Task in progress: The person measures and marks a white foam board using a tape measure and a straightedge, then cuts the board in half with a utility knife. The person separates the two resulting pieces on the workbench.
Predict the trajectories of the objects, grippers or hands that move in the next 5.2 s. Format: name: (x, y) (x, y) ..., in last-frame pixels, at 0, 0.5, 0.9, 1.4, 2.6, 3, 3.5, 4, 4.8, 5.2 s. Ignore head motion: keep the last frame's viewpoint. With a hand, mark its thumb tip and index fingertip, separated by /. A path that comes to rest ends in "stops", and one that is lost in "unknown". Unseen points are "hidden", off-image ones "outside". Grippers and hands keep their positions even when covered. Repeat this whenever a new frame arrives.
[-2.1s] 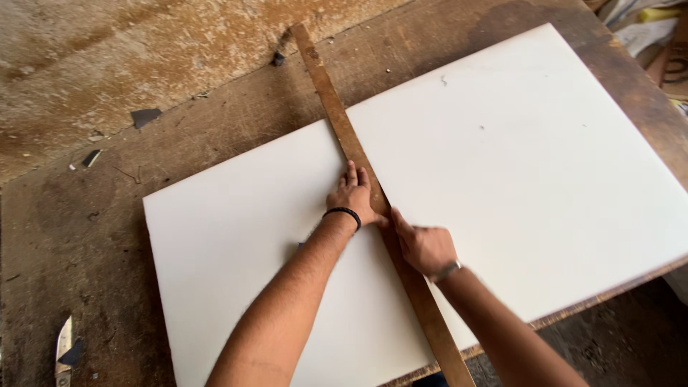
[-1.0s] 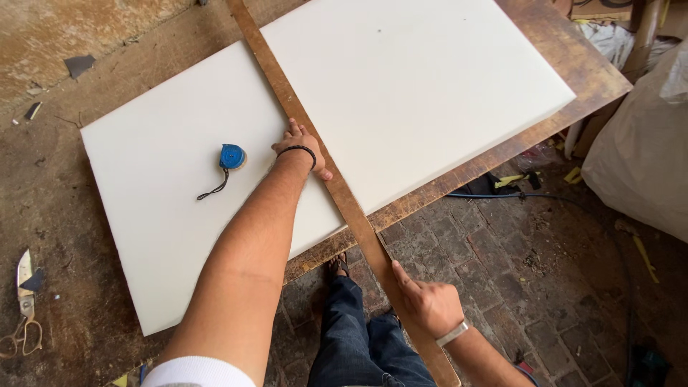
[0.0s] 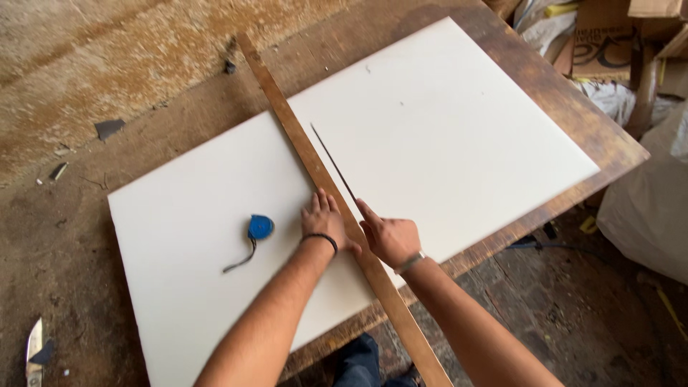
long wooden straightedge: (342, 215) (321, 182) (318, 183) (347, 218) (363, 240) (370, 178) (522, 115) (529, 121) (540, 91) (540, 91)
thin steel cutting blade: (338, 172) (298, 122) (302, 136) (374, 249) (408, 235) (487, 215) (675, 198) (642, 160) (444, 132) (354, 165)
left hand: (360, 254)/(329, 193) (357, 259)/(326, 199) (356, 261)/(325, 201) (364, 255)/(333, 195) (362, 264)/(352, 244) (345, 225)/(347, 221) (470, 205)/(455, 170) (483, 230)/(451, 170) (396, 212)/(385, 200) (287, 229)/(265, 211)
right hand: (364, 223)/(360, 197) (315, 152)/(310, 135) (314, 154)/(309, 137) (389, 280)/(380, 253) (414, 305)/(413, 303) (471, 280)/(468, 284) (632, 243)/(622, 250) (634, 194)/(629, 202) (481, 176)/(479, 187) (386, 191)/(383, 202)

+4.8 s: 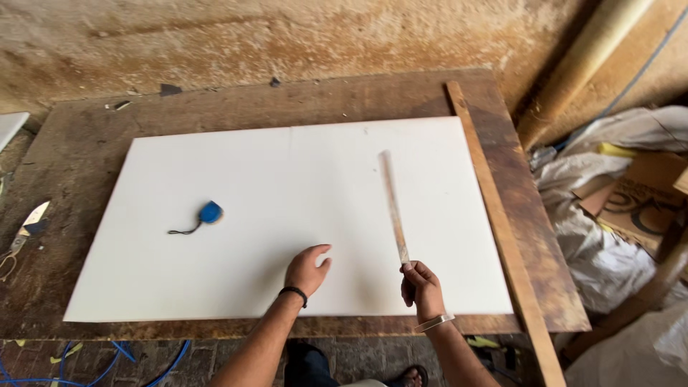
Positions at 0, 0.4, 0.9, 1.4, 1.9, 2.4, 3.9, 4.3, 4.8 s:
thin steel cutting blade: (394, 211) (305, 206) (287, 189) (295, 181) (292, 161) (293, 149) (304, 263) (307, 291) (312, 358)
blue tape measure: (211, 213) (213, 219) (122, 209) (109, 233) (96, 256) stops
left hand: (329, 260)/(328, 246) (240, 233)/(230, 211) (135, 212)/(123, 200) (109, 228)/(95, 227) (292, 170)/(292, 152) (292, 166)/(288, 147) (292, 271)/(281, 242) (290, 311)/(281, 279) (294, 311)/(285, 280)
right hand: (409, 263)/(404, 272) (320, 239)/(314, 247) (278, 231)/(279, 237) (285, 226)/(294, 224) (292, 201)/(297, 181) (294, 185)/(298, 169) (303, 289)/(307, 269) (306, 313)/(311, 295) outside/(315, 370)

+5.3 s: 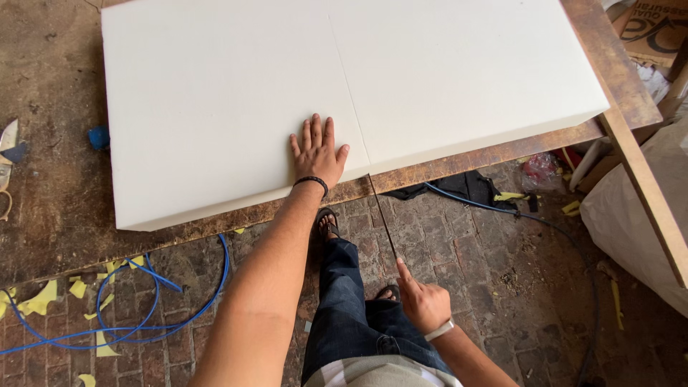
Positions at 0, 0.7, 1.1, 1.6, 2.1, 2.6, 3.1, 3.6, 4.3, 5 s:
thin steel cutting blade: (384, 220) (347, 45) outside outside (321, 10) (335, 71) (362, 170) (397, 210) (347, 82) (322, 3)
white foam board half: (226, 97) (226, 97) (226, 97) (226, 97) (226, 97) (226, 97) (226, 97) (227, 92) (213, 74) (207, 89)
left hand: (345, 145)/(328, 118) (318, 111)/(316, 100) (304, 33)/(295, 7) (310, 31)/(295, 2) (312, 31)/(299, 2) (319, 83)/(303, 55) (343, 174)/(316, 131) (315, 177)/(314, 140) (302, 129)/(292, 111) (308, 2)/outside
right hand: (399, 283)/(401, 260) (363, 128)/(369, 100) (328, 35)/(330, 14) (324, 21)/(324, 3) (336, 57)/(332, 40) (349, 113)/(345, 97) (369, 199)/(370, 178) (412, 267)/(411, 241) (365, 151)/(371, 126) (335, 66)/(337, 45)

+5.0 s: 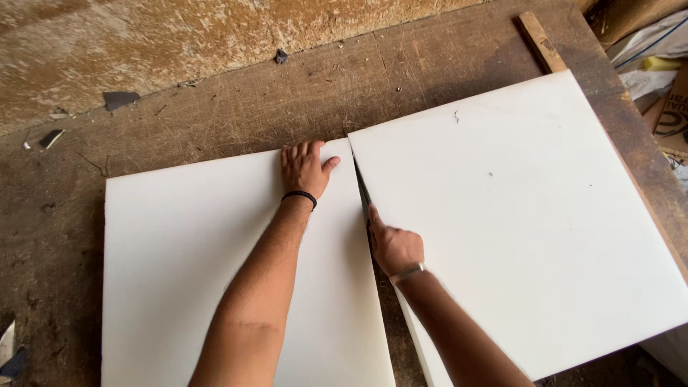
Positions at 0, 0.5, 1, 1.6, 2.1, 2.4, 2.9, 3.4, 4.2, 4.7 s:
thin steel cutting blade: (363, 191) (375, 219) (391, 260) (391, 264) (417, 297) (338, 326) (129, 349) (16, 380) stops
white foam board half: (237, 285) (238, 283) (234, 284) (241, 302) stops
left hand: (336, 158)/(318, 141) (336, 152)/(318, 144) (327, 149)/(309, 140) (343, 234)/(323, 207) (362, 311)/(339, 289) (373, 360)/(382, 349) (161, 379)/(170, 364) (156, 352)/(111, 346) (255, 340)/(226, 312) (253, 340)/(226, 312)
right hand: (376, 236)/(375, 210) (390, 261)/(383, 235) (409, 324)/(401, 291) (398, 318)/(403, 287) (432, 343)/(429, 309) (389, 373)/(375, 334) outside/(302, 365) outside outside outside

